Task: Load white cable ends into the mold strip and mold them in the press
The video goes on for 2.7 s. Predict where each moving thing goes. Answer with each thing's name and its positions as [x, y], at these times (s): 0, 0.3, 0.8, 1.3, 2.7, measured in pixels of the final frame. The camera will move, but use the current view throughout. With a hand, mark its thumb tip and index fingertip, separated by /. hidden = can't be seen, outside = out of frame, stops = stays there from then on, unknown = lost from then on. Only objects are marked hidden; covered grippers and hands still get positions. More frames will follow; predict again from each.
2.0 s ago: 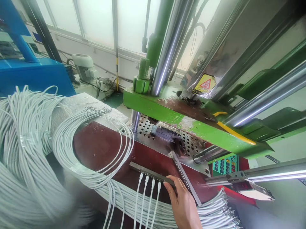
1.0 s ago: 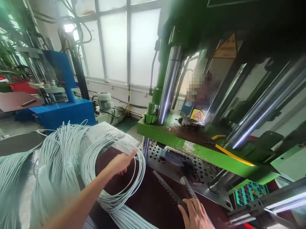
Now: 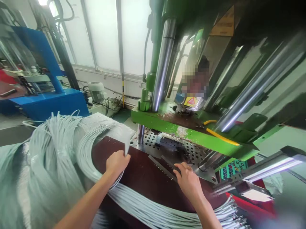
left hand: [128, 154]/[125, 159] [134, 156]/[126, 161] [122, 176]/[119, 177] [116, 174]/[114, 174] [121, 173]/[118, 174]
right hand: [179, 169]/[176, 166] [155, 182]/[153, 178] [129, 193]/[128, 192] [127, 189]/[130, 195] [130, 186]/[131, 191]

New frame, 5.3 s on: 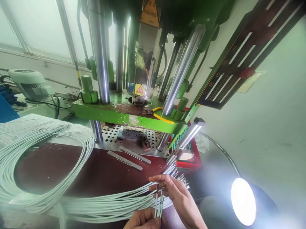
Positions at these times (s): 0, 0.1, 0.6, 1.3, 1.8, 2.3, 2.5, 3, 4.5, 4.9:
bunch of white cables with metal plugs: [159, 204] [160, 204] [157, 199] [155, 200] [145, 189] [158, 191] [164, 204] [157, 197] [134, 201] [130, 198]
right hand: [167, 174]/[155, 179] [167, 174]/[155, 178] [159, 178]/[150, 174] [157, 186]/[154, 183] unknown

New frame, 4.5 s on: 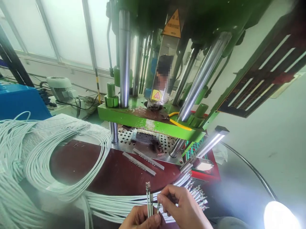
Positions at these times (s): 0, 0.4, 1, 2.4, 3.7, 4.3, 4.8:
metal mold strip: [139, 163] [139, 163] [137, 162] [157, 189] [160, 194] [173, 196] [173, 196]
bunch of white cables with metal plugs: [152, 205] [148, 201] [142, 201] [151, 210] [151, 209] [160, 211] [158, 212]
right hand: [158, 193]/[160, 203] [134, 187]/[129, 187] [137, 166]/[137, 160] [158, 187]/[153, 176] [162, 194]/[154, 182] [171, 190]/[164, 178] [172, 190]/[165, 177]

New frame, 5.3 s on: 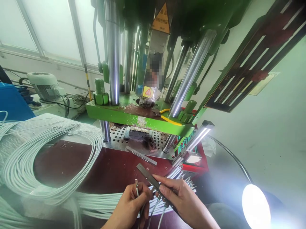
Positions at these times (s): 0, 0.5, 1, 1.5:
bunch of white cables with metal plugs: [148, 207] [155, 205] [157, 205] [158, 207]
left hand: [153, 190]/[149, 202] [147, 183]/[152, 189] [152, 183]/[152, 202] [153, 182]/[149, 205]
right hand: [159, 186]/[152, 173] [165, 184]/[158, 171] [163, 184]/[157, 173] [163, 186]/[157, 173]

